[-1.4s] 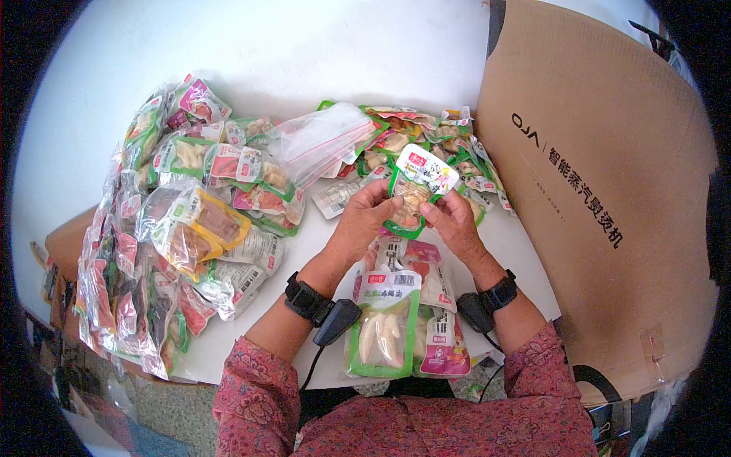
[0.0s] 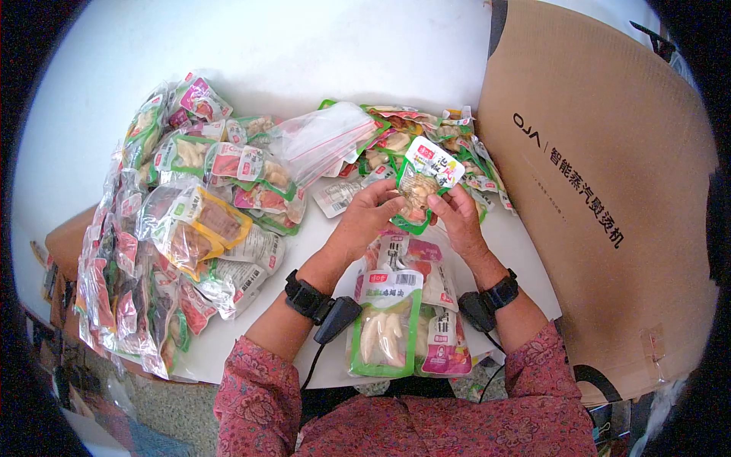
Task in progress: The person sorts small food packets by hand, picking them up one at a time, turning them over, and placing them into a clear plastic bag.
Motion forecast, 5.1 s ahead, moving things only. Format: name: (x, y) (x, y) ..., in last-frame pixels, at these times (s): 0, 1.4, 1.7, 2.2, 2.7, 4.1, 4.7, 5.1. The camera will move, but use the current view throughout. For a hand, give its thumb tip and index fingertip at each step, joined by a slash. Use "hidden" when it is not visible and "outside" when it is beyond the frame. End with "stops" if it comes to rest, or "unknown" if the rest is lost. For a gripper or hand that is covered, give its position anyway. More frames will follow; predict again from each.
small green snack packet with flowery white top: (423, 185) (441, 180) (445, 182) (429, 223) (437, 245) (444, 253) stops
green chicken wing tip packet with white top: hidden hidden hidden hidden hidden (455, 209) (452, 189) (448, 172)
clear zip bag filled with snack packets: (408, 304) (408, 304) (413, 303) (416, 305) (420, 304) (417, 286) (424, 288) (424, 288)
left hand: (400, 197)/(406, 187) (404, 198)/(397, 184) (404, 229)/(403, 214) (406, 226)/(407, 219) (409, 214)/(409, 210) (389, 200)/(389, 205) (394, 181)/(395, 170) (434, 206)/(438, 207)
right hand: (432, 195)/(427, 185) (466, 170)/(459, 165) (466, 173)/(464, 168) (434, 201)/(427, 191) (430, 217)/(421, 210) (457, 196)/(459, 187) (458, 207)/(464, 197) (474, 171)/(461, 158)

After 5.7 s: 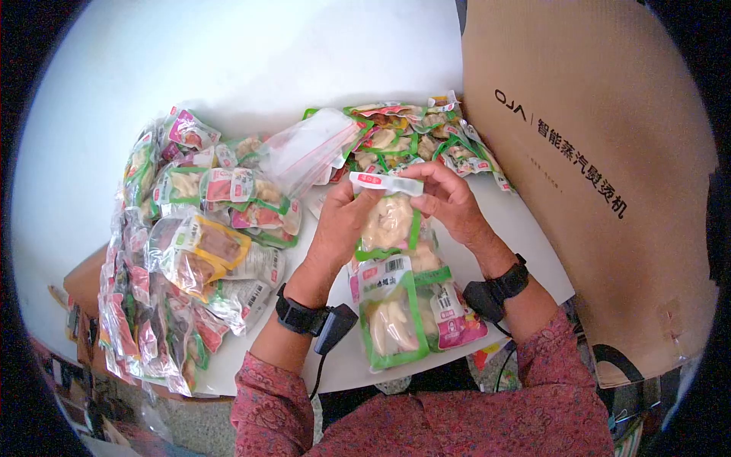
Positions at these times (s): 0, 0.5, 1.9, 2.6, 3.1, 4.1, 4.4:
green chicken wing tip packet with white top: (386, 215) (378, 193) (371, 185) (382, 181) (343, 199) (365, 203) (365, 202)
left hand: (380, 187)/(387, 184) (347, 167)/(367, 163) (328, 157)/(349, 166) (343, 168)/(357, 162) (343, 179)/(375, 180) (368, 184)/(407, 199) (366, 186)/(407, 197)
right hand: (415, 199)/(404, 178) (404, 148)/(399, 164) (399, 145)/(390, 156) (406, 139)/(399, 152) (387, 147)/(377, 147) (383, 170)/(378, 173) (382, 169)/(377, 173)

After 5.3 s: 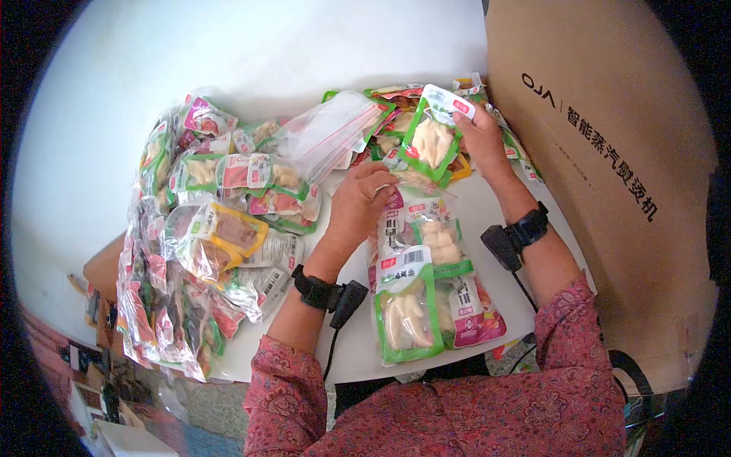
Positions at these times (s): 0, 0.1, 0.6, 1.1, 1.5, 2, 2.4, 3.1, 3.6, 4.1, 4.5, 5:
small green snack packet with flowery white top: (440, 238) (440, 238) (440, 238) (440, 238) (440, 238) (440, 238) (440, 238) (440, 238) (440, 269) (420, 306) (357, 350) (90, 182)
green chicken wing tip packet with white top: (435, 134) (432, 140) (424, 148) (419, 152) (417, 186) (406, 206) (405, 242) (402, 242) (376, 271) (373, 301) (319, 305) (96, 207)
clear zip bag filled with snack packets: (432, 275) (432, 275) (432, 275) (433, 275) (433, 274) (432, 274) (430, 274) (430, 275) (407, 281) (382, 289) (324, 295) (90, 224)
left hand: (391, 192)/(393, 184) (389, 186)/(393, 180) (393, 188)/(391, 184) (392, 182)/(393, 176) (391, 183)/(387, 178) (393, 182)/(389, 178) (390, 179)/(388, 174) (372, 194)/(364, 187) (323, 224)/(359, 209) (339, 302)/(335, 255) (273, 299)/(255, 252) (74, 213)/(70, 207)
right hand: (454, 114)/(452, 108) (451, 119)/(448, 113) (438, 130)/(432, 124) (434, 133)/(427, 125) (422, 159)/(411, 155) (410, 170)/(401, 172) (407, 188)/(395, 196) (438, 194)/(438, 205) (418, 194)/(430, 201) (402, 200)/(408, 203) (379, 224)/(372, 199) (359, 225)/(343, 185)

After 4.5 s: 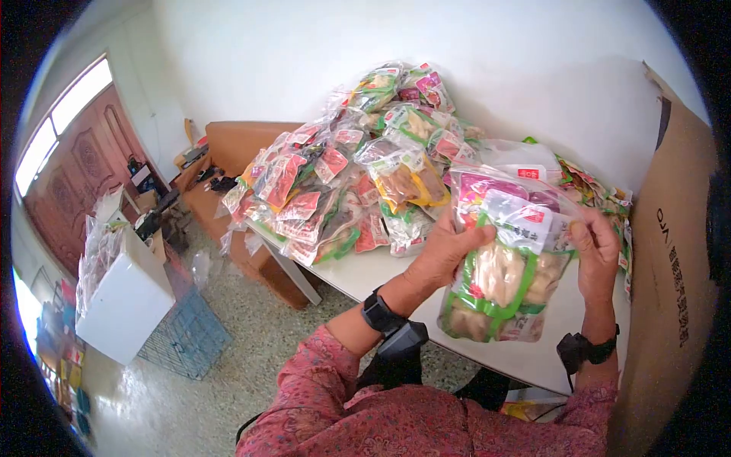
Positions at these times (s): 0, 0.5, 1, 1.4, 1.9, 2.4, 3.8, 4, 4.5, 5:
small green snack packet with flowery white top: (549, 272) (403, 65) hidden hidden hidden hidden hidden hidden hidden hidden
green chicken wing tip packet with white top: (504, 256) (364, 80) (355, 114) (354, 126) stops
clear zip bag filled with snack packets: (506, 254) (372, 86) (366, 128) (363, 144) stops
left hand: (493, 230)/(487, 199) (340, 66)/(331, 60) (340, 109)/(329, 114) (331, 108)/(313, 97) (438, 269)/(462, 248) (439, 284)/(460, 260) (529, 245)/(539, 259) (513, 227)/(526, 239) (523, 239)/(531, 251) (525, 271)/(525, 271)
right hand: (575, 226)/(571, 215) (559, 224)/(556, 200) (525, 243)/(520, 229) (525, 252)/(518, 240) (521, 288)/(512, 276) (532, 294)/(525, 282) (490, 429)/(485, 434) (479, 414)/(474, 419) (466, 448)/(460, 454) outside

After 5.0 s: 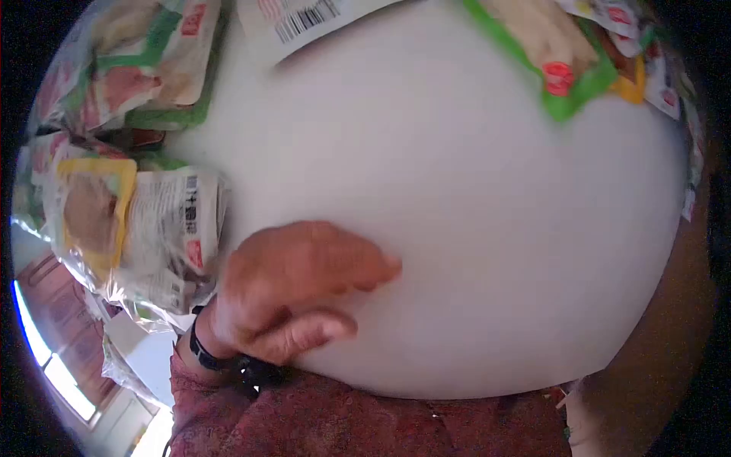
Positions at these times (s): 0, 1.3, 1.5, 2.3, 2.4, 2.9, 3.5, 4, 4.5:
empty clear zip bag: hidden hidden hidden hidden hidden (533, 316) (513, 292) outside outside
left hand: (364, 331)/(388, 270) (364, 312)/(396, 289) (362, 318)/(385, 301) (361, 360)/(383, 295) (314, 395)/(350, 280) (111, 343)/(154, 165) (324, 241)/(320, 177) outside outside

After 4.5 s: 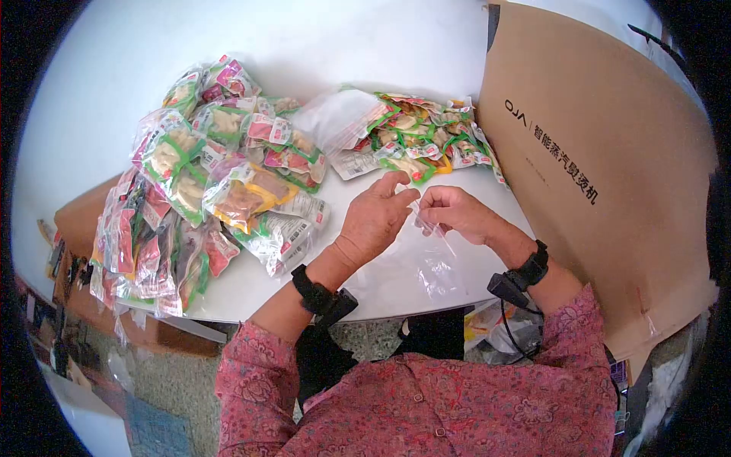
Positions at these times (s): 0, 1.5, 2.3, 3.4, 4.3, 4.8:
empty clear zip bag: (420, 254) (426, 263) (429, 242) (411, 248) stops
green chicken wing tip packet with white top: (405, 165) (405, 165) (400, 167) (399, 184) stops
left hand: (406, 213)/(414, 197) (410, 251)/(421, 240) (414, 191)/(412, 187) (395, 178)/(400, 180) (389, 172)/(397, 175) unknown
right hand: (423, 212)/(426, 213) (419, 214)/(425, 216) (416, 177)/(422, 167) (418, 182)/(408, 179) (416, 188)/(407, 191) (417, 185)/(406, 188)

